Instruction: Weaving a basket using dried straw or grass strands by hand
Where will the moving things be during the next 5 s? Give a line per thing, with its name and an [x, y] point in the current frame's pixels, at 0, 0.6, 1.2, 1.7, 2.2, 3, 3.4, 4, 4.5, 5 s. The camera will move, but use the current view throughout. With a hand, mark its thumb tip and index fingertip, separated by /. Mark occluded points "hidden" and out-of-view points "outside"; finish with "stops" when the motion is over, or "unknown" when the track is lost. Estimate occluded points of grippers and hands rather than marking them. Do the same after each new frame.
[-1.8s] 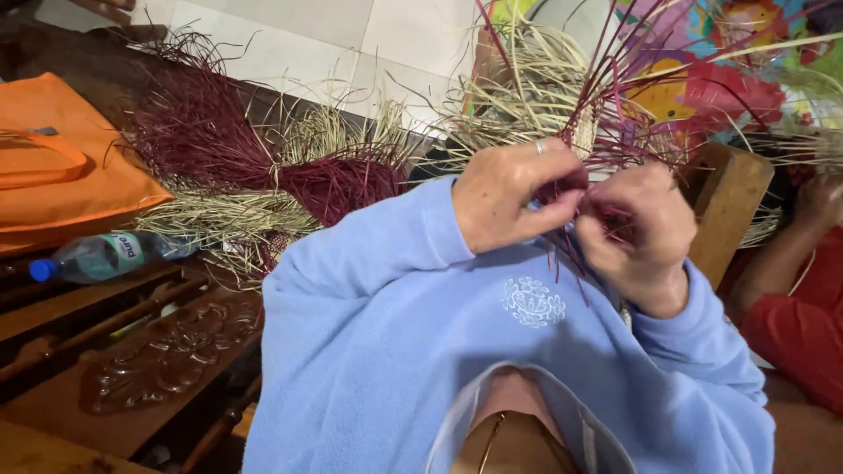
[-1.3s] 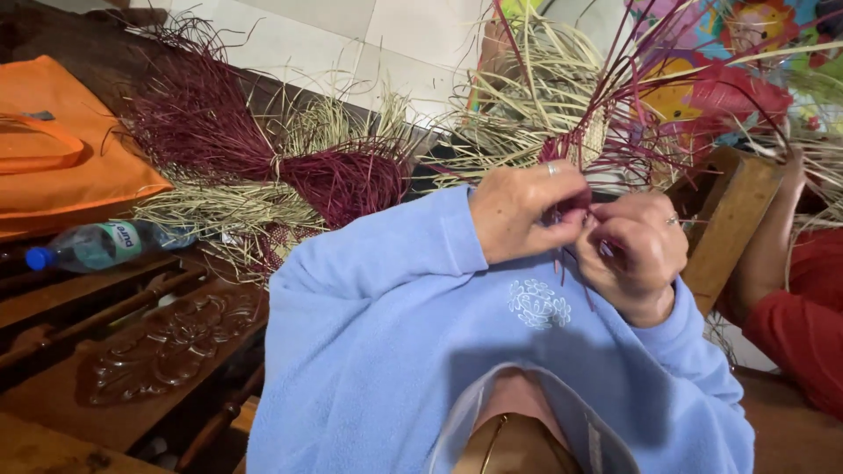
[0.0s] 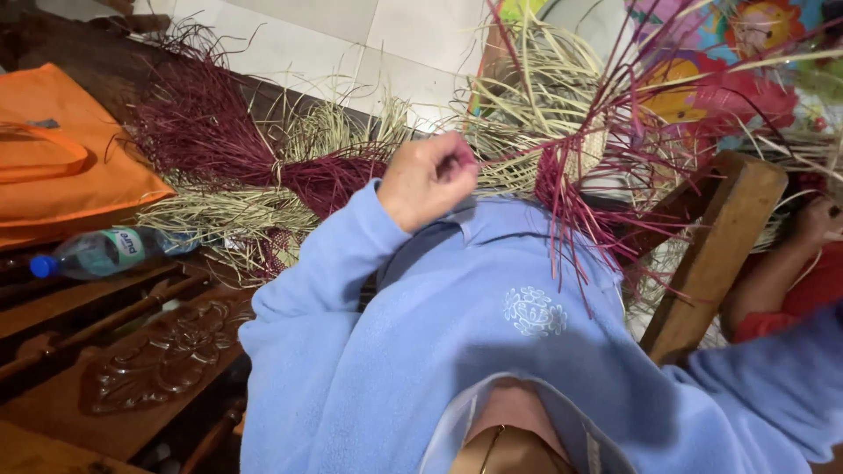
single maroon straw strand: [619, 147] [543, 201] [602, 166] [633, 197] [597, 248] [557, 201] [532, 175] [599, 179] [581, 178] [605, 180]
left hand: [474, 172]/[473, 168] [543, 212]/[520, 230] [538, 219]/[511, 239] [519, 253]/[487, 270] [522, 267]/[504, 266] [522, 236]/[491, 248] [404, 230]/[394, 242] [550, 177]/[555, 174] [548, 175]/[558, 177] [482, 174]/[483, 175]

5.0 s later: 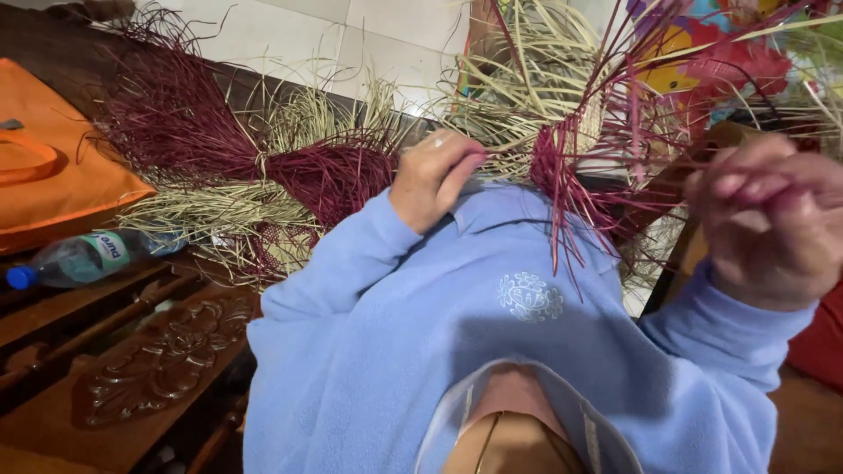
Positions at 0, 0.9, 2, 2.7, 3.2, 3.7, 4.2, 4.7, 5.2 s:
single maroon straw strand: [613, 158] [643, 220] [634, 247] [637, 245] [597, 289] [606, 277] [595, 305] [588, 311] [589, 311]
left hand: [480, 156]/[480, 158] [483, 147]/[489, 149] [546, 134]/[543, 117] [558, 128]/[560, 118] [554, 131]/[562, 129] [550, 136]/[553, 132] [547, 143]/[546, 154] [545, 155]/[549, 148] [545, 155]/[548, 146]
right hand: [786, 198]/[751, 193] [574, 131]/[596, 130] [567, 130]/[584, 136] [571, 129]/[585, 135] [565, 145]/[584, 109] [637, 138]/[655, 100] [567, 144]/[564, 131] [541, 134]/[571, 134] [545, 136]/[550, 115]

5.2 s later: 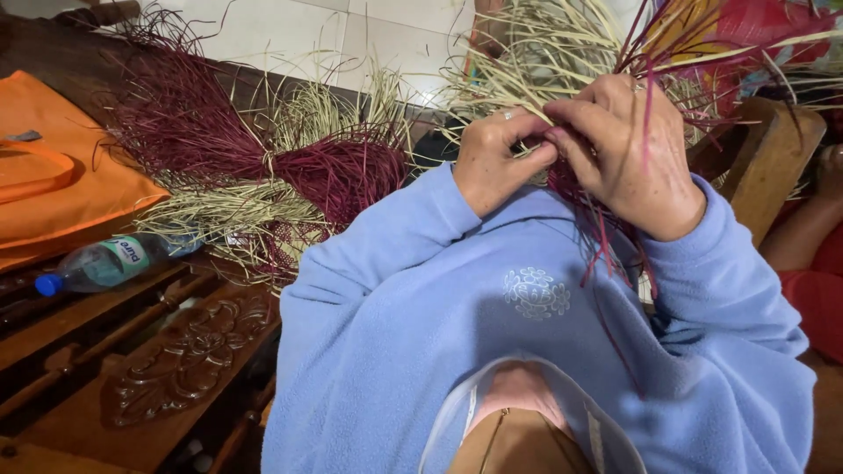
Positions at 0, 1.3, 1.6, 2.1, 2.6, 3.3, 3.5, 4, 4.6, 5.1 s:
partly woven straw basket: [558, 142] [559, 145] [564, 140] [563, 139] [571, 142] [584, 144] [589, 143] [584, 142] [573, 143] [575, 142]
single maroon straw strand: [599, 309] [605, 322] [607, 322] [610, 320] [613, 332] hidden hidden hidden hidden hidden
left hand: [550, 145]/[554, 135] [549, 146]/[555, 132] [558, 146]/[559, 138] [554, 147]/[543, 146] [562, 135]/[556, 138] [560, 138]/[551, 141] [565, 138]/[549, 144] [560, 136]/[552, 144] [556, 135]/[539, 148] [563, 135]/[555, 141]
right hand: [548, 127]/[553, 104] [550, 136]/[549, 113] [555, 133]/[552, 107] [549, 134]/[549, 111] [595, 131]/[592, 127] [731, 94]/[753, 89] [838, 69]/[837, 72] [655, 160]/[668, 162] [580, 151]/[595, 141] [568, 157]/[582, 149]

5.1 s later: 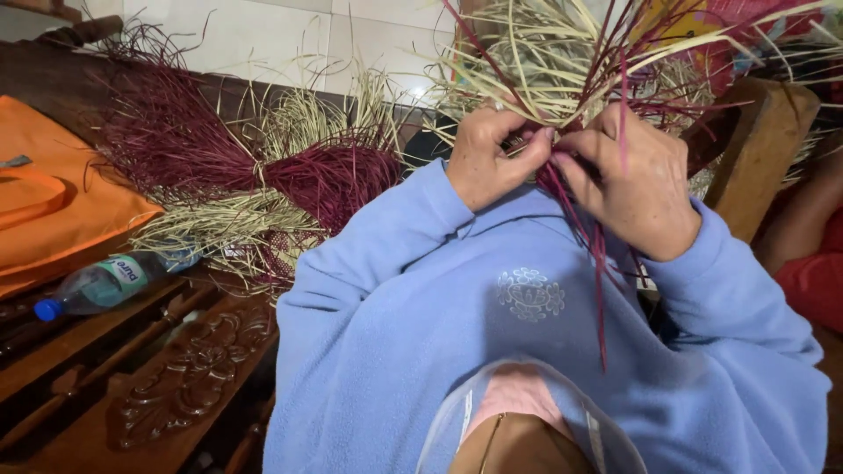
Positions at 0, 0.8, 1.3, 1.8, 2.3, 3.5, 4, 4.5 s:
partly woven straw basket: [561, 137] [570, 137] [565, 135] [563, 133] [566, 133] [568, 129] [556, 113] [552, 108]
left hand: [548, 131]/[540, 137] [554, 135]/[553, 118] [547, 128]/[550, 122] [549, 128]/[549, 115] [549, 133]/[556, 116] [547, 125]/[549, 120] [546, 110]/[546, 106] [557, 108]/[552, 104]
right hand: [555, 153]/[569, 144] [585, 109]/[587, 118] [576, 147]/[567, 124] [573, 146]/[597, 143] [569, 147]/[575, 123] [553, 157]/[576, 172] [523, 160]/[515, 153] [520, 153]/[523, 157]

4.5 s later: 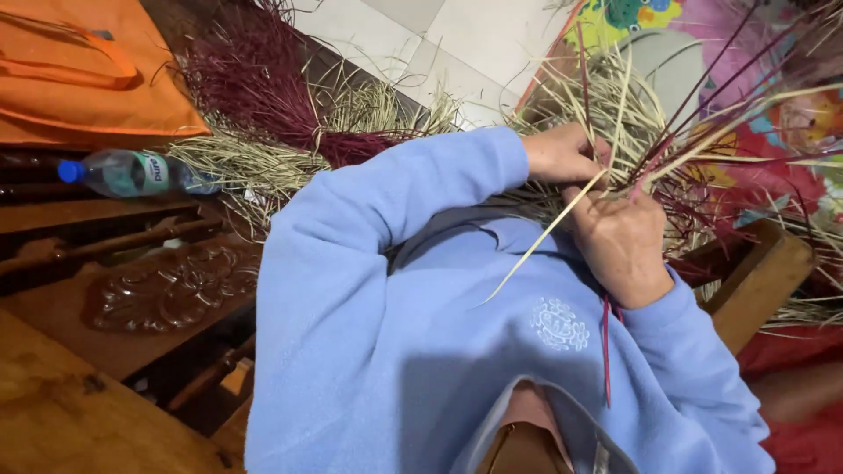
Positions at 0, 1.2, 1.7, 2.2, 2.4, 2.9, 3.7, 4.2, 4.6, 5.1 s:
partly woven straw basket: [613, 178] [631, 195] [624, 190] stops
left hand: [612, 182]/[607, 178] [627, 184]/[616, 184] [616, 186]/[607, 187] [623, 197]/[630, 188] [615, 195]/[623, 193] [607, 200]/[607, 193] [616, 192]/[614, 184] [620, 194]/[619, 187] [613, 187]/[612, 185] [615, 186]/[613, 184]
right hand: [578, 201]/[580, 205] [613, 207]/[623, 200] [617, 192]/[632, 182] [626, 196]/[634, 187] [625, 199]/[632, 190] [624, 200]/[622, 190] [616, 192]/[626, 192] [617, 203]/[632, 201] [614, 204]/[629, 202] [614, 204]/[624, 202]

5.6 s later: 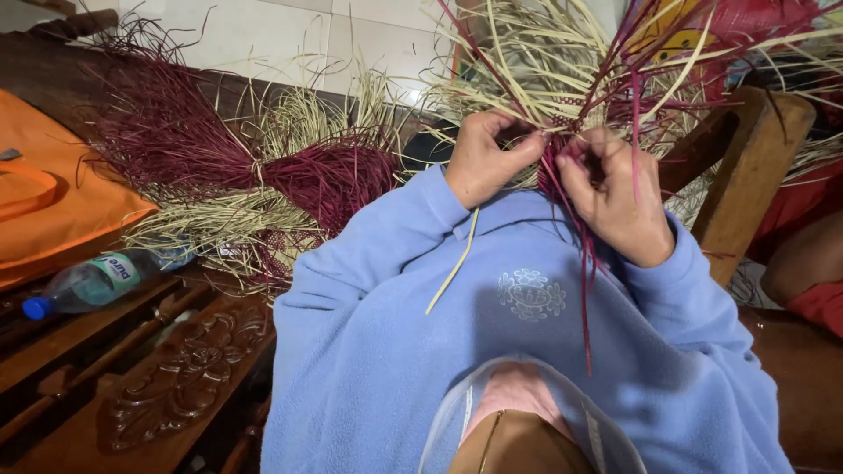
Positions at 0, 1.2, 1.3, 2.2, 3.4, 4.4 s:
partly woven straw basket: [564, 132] [569, 135] [569, 134] [561, 140] [585, 140] [558, 142]
right hand: [564, 160]/[569, 152] [574, 143]/[562, 125] [574, 143]/[561, 125] [549, 130]/[545, 114] unknown

